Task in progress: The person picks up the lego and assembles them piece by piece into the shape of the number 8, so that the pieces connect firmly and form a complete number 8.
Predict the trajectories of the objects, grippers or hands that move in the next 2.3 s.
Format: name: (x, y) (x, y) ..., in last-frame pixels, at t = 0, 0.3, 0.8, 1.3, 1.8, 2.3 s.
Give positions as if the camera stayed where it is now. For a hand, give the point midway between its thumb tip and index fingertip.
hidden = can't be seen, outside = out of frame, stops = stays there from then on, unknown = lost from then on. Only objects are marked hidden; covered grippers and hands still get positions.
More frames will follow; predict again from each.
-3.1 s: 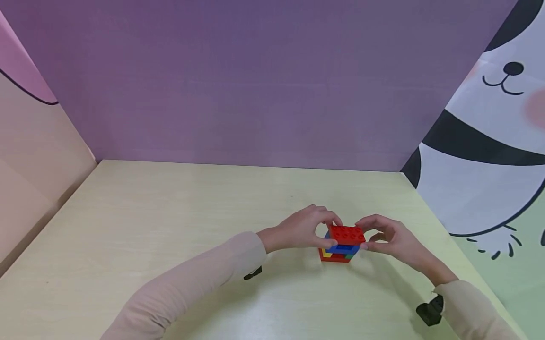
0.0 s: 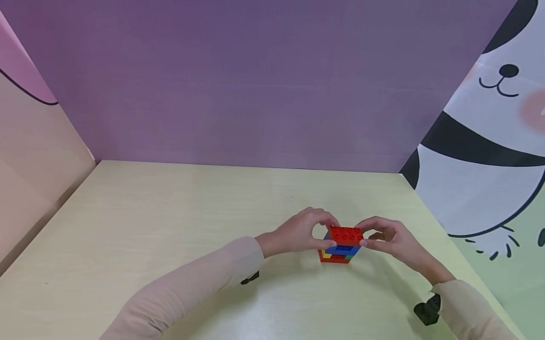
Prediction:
long red lego brick: (347, 236) (346, 235) (344, 229) (342, 222) (339, 217) (337, 214)
multicolored lego assembly: (338, 252) (338, 252) (337, 249) (337, 245) (336, 241) (335, 237)
left hand: (345, 234) (344, 233) (343, 227) (341, 221) (338, 215) (336, 214)
right hand: (366, 231) (366, 230) (364, 224) (361, 218) (357, 219) (354, 216)

